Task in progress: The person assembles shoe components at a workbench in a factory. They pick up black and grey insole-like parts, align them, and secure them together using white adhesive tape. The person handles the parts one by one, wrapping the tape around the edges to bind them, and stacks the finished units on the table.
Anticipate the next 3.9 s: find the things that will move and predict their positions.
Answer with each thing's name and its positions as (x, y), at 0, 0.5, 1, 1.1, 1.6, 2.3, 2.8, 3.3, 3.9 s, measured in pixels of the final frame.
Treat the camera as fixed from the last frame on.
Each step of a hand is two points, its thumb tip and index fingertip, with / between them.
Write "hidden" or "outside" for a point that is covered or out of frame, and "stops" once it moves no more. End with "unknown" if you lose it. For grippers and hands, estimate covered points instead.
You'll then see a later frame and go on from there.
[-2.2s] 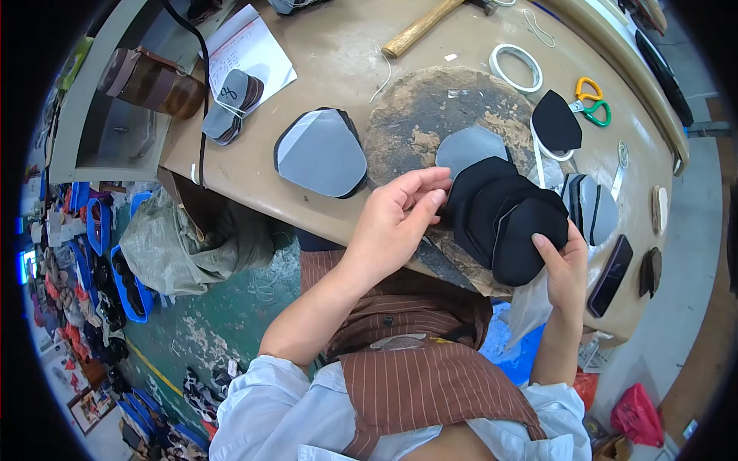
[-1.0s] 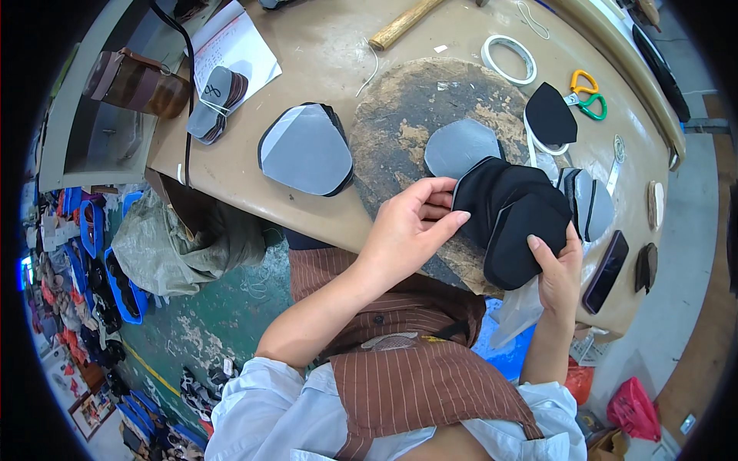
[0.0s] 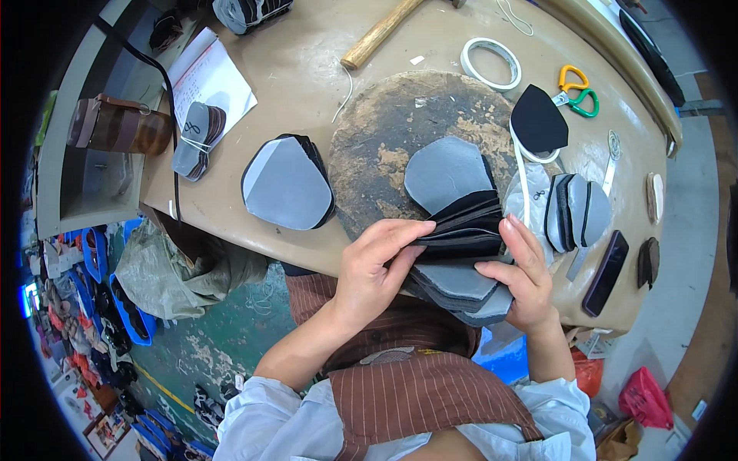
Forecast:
stack of black and grey fabric pieces: (461, 254) (458, 242) (459, 243) (458, 243) (460, 246) (461, 242) (472, 311) (354, 314) (350, 290)
left hand: (415, 249)/(428, 222) (428, 229)/(448, 199) (427, 230)/(446, 207) (431, 231)/(441, 210) (437, 232)/(443, 212) (434, 267)/(455, 239) (442, 314)/(459, 302) (349, 323)/(346, 296) (353, 302)/(346, 274)

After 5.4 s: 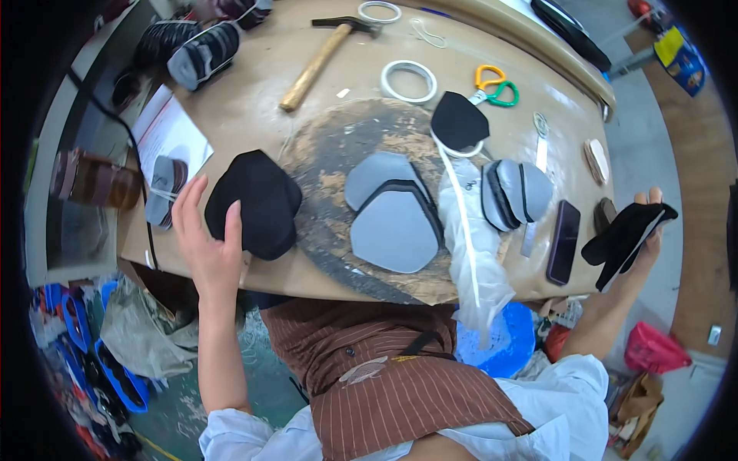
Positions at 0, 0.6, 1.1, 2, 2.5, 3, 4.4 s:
stack of black and grey fabric pieces: (254, 204) (254, 204) (254, 204) (254, 204) (226, 195) stops
small stack of grey fabric pieces: (381, 175) (381, 175) (381, 175) (391, 199) (398, 241) (394, 246) (368, 260)
left hand: (234, 207)/(206, 178) (373, 248)/(347, 202) (378, 222)/(379, 215) (225, 181)/(216, 168) (305, 220)/(300, 182) (374, 252)/(394, 228) (333, 263)/(347, 240)
right hand: (649, 231)/(646, 199) (470, 222)/(474, 169) (410, 246)/(414, 224) (402, 198)/(402, 164) (422, 245)/(418, 230) (412, 268)/(417, 261) (247, 181)/(255, 162)

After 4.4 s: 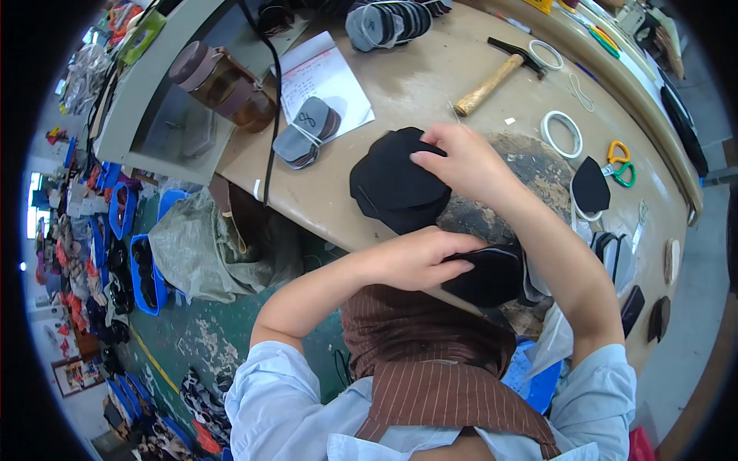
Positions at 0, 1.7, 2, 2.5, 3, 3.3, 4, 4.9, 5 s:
stack of black and grey fabric pieces: (399, 182) (399, 182) (399, 182) (399, 182) (399, 182) (397, 178) (396, 211) (528, 283) (531, 281)
small stack of grey fabric pieces: (490, 277) (515, 273) (515, 273) (515, 273) (515, 273) (517, 268) (537, 297) (638, 271) (638, 271)
left hand: (466, 269)/(481, 253) (425, 203)/(444, 182) (423, 202)/(438, 179) (437, 214)/(443, 198) (359, 117)/(365, 100) (388, 161)/(371, 139) (392, 208)/(375, 167) (535, 280)/(521, 239) (534, 281)/(522, 229)
right hand: (412, 162)/(421, 147) (466, 198)/(455, 180) (462, 202)/(458, 181) (472, 199)/(461, 196) (613, 187)/(608, 167) (523, 267)/(529, 221) (539, 297)/(548, 264) (619, 268)/(627, 249) (597, 280)/(606, 256)

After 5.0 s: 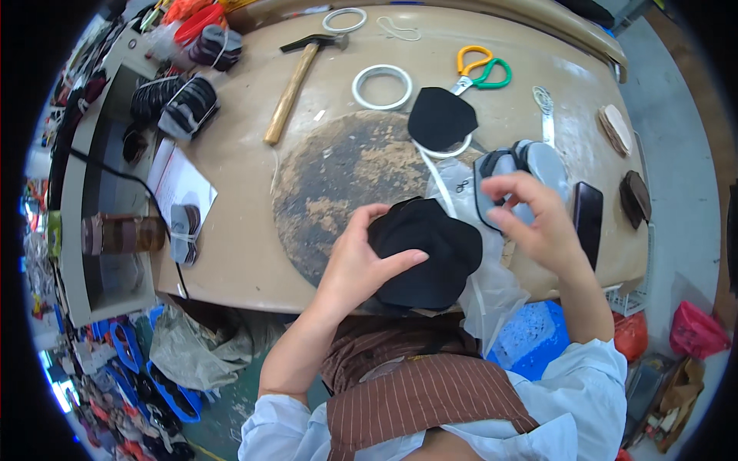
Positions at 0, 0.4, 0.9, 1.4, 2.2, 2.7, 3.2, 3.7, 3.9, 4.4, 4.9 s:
stack of black and grey fabric pieces: (424, 254) (414, 256) (388, 280) (372, 292) (388, 249) (388, 249) (390, 243) stops
black fabric piece: (442, 119) (442, 119) (442, 119) (442, 119) (442, 119) (447, 115) (505, 106) stops
black fabric piece: hidden hidden hidden hidden (394, 253) (393, 260) (388, 259) (530, 175) (708, 184) (539, 170) (536, 164)
left hand: (418, 256)/(384, 209) (387, 258)/(366, 225) (374, 307)/(352, 241) (357, 327)/(328, 260) (362, 242)/(347, 205) (362, 252)/(340, 218) (345, 277)/(329, 246) (352, 279)/(332, 242) (375, 297)/(330, 235) (376, 292)/(345, 229) (381, 287)/(360, 237)
right hand: (495, 216)/(492, 183) (429, 263)/(426, 199) (461, 278)/(440, 210) (475, 333)/(423, 203) (426, 294)/(391, 276) (456, 114)/(469, 90) (427, 231)/(428, 191) (566, 169)/(564, 157) (715, 205)/(716, 193) (589, 182)/(582, 164) (534, 185)/(545, 159)

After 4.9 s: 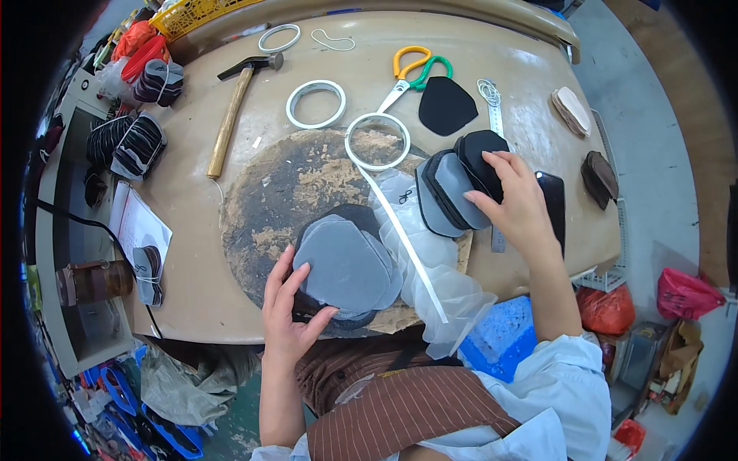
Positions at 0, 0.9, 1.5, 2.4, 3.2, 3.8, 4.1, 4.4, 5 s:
black fabric piece: (483, 161) (493, 171) (475, 196) (461, 250) (466, 253) (463, 259) (462, 264) (457, 261) (531, 222)
grey fabric piece: hidden hidden hidden (439, 232) (443, 235) (438, 247) (435, 251) (430, 255) (421, 286)
left hand: (337, 310)/(306, 264) (319, 306)/(290, 266) (444, 273)/(414, 207) (455, 259)/(460, 252) (458, 265)/(462, 257) (460, 281)/(464, 273) (457, 287)/(462, 277) (468, 295)/(459, 287) (383, 291)/(370, 302)
right hand: (483, 183)/(492, 154) (518, 164)/(506, 157) (512, 183)/(492, 165) (478, 257)/(474, 244) (480, 264)/(477, 250) (483, 278)/(478, 264) (482, 283)/(476, 268) (480, 287)/(478, 273) (558, 217)/(550, 208)

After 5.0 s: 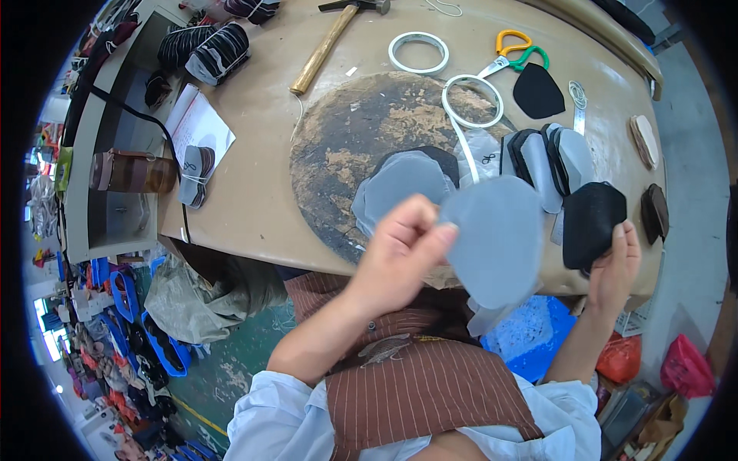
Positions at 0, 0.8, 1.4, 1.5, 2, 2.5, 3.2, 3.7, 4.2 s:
black fabric piece: (593, 225) (565, 160) stops
grey fabric piece: (494, 240) (416, 215) (420, 208) (418, 209) (417, 209) (415, 207) (434, 244) (420, 242) (402, 223)
white tape roll with trailing strip of clear films: (473, 101) (473, 101) (511, 105) (570, 142) (607, 260) (576, 169) (460, 199) (462, 216) (469, 244)
left hand: (456, 234)/(438, 243) (387, 213)/(379, 186) (375, 194)/(401, 188) (364, 186)/(401, 187) (364, 185)/(401, 186) (382, 202)/(401, 185) (414, 246)/(432, 214) (409, 247)/(417, 200) (389, 226)/(409, 204)
right hand: (617, 229)/(612, 218) (544, 154)/(539, 146) (509, 138)/(513, 137) (564, 196)/(560, 170) (574, 342)/(562, 332) (533, 204)/(521, 201) (411, 200)/(381, 184) (418, 219)/(401, 205) (418, 241)/(420, 240)

